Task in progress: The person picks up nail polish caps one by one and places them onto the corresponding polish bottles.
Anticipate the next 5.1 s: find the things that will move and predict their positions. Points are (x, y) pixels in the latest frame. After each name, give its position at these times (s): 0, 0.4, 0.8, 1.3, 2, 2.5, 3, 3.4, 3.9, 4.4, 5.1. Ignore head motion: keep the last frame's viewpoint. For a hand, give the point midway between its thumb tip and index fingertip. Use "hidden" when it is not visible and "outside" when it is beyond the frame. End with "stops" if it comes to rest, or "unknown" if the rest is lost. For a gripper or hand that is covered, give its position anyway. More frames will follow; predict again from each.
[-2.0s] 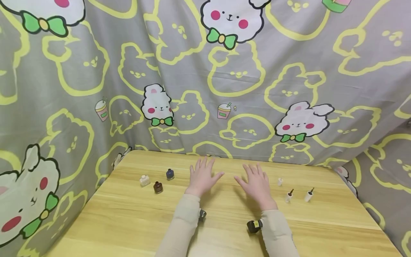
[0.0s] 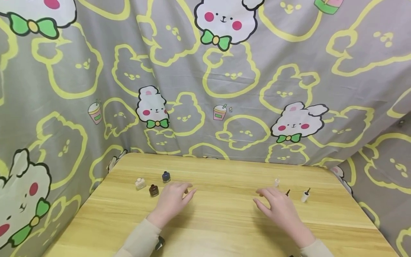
left hand: (194, 190) (189, 191) (181, 190) (173, 186) (160, 180) (153, 178) (153, 185) (154, 189) (153, 191) (153, 192) (156, 190)
right hand: (257, 198) (264, 200) (278, 197) (293, 195) (292, 193) (289, 194) (288, 195) (287, 196) stops

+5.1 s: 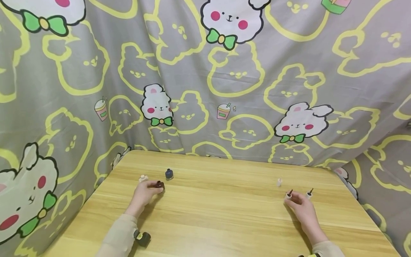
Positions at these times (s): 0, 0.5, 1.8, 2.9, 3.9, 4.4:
dark red nail polish bottle: (160, 186) (167, 184) (193, 174) (214, 168) (225, 174) (229, 178)
white nail polish cap with dark red brush: (288, 197) (288, 197) (276, 188) (263, 175) (258, 175) (256, 176)
left hand: (160, 187) (167, 186) (194, 175) (216, 169) (229, 176) (233, 180)
right hand: (289, 198) (288, 198) (275, 190) (262, 175) (257, 173) (255, 176)

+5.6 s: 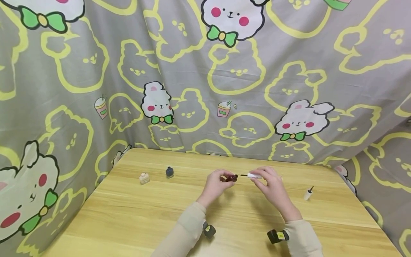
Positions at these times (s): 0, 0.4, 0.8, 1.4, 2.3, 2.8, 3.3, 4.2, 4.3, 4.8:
dark red nail polish bottle: (230, 178) (231, 179) (232, 181) (234, 183) (235, 185) (236, 182) (237, 184) stops
white nail polish cap with dark red brush: (253, 176) (252, 177) (250, 179) (247, 182) (246, 181) (242, 176) (243, 179) (247, 181) stops
left hand: (235, 181) (236, 182) (238, 184) (240, 186) (241, 188) (240, 185) (242, 187) stops
right hand: (252, 178) (251, 179) (248, 181) (246, 184) (246, 180) (251, 173) (247, 175) stops

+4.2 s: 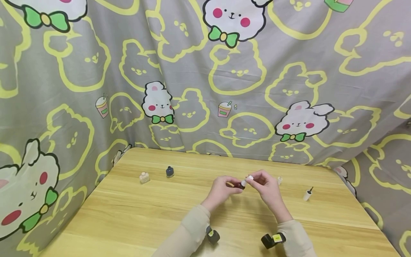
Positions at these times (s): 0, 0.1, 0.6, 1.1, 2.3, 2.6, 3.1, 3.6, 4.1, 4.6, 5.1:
right hand: (249, 180) (250, 180) (248, 178) (249, 172) (252, 178) (252, 176) (253, 171) (250, 174) (252, 177) (253, 176) (254, 171)

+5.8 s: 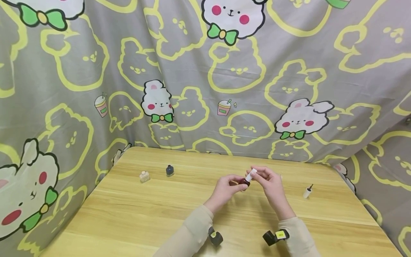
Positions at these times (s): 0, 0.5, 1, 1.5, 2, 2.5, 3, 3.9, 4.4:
dark red nail polish bottle: (245, 183) (245, 184) (243, 182) (243, 181) (244, 182) (244, 183) (243, 184) (242, 181) (237, 177)
white nail polish cap with dark red brush: (250, 175) (253, 177) (249, 174) (249, 173) (250, 175) (251, 176) (250, 177) (248, 173) (243, 170)
left hand: (248, 184) (249, 186) (247, 183) (246, 182) (247, 182) (248, 185) (247, 186) (245, 182) (241, 179)
right hand: (252, 171) (254, 175) (254, 170) (253, 169) (253, 172) (253, 173) (253, 174) (256, 171) (270, 166)

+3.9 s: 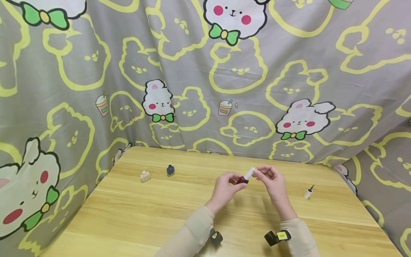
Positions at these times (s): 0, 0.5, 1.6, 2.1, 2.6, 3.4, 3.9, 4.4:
dark red nail polish bottle: (243, 181) (238, 177) (237, 173) (238, 168) (239, 168) stops
white nail polish cap with dark red brush: (249, 173) (244, 170) (241, 166) (241, 161) stops
left hand: (246, 183) (242, 179) (240, 174) (241, 170) (242, 171) (243, 167) stops
right hand: (257, 171) (272, 167) (312, 165) (326, 169) (336, 175) (324, 187) (316, 189) (313, 191)

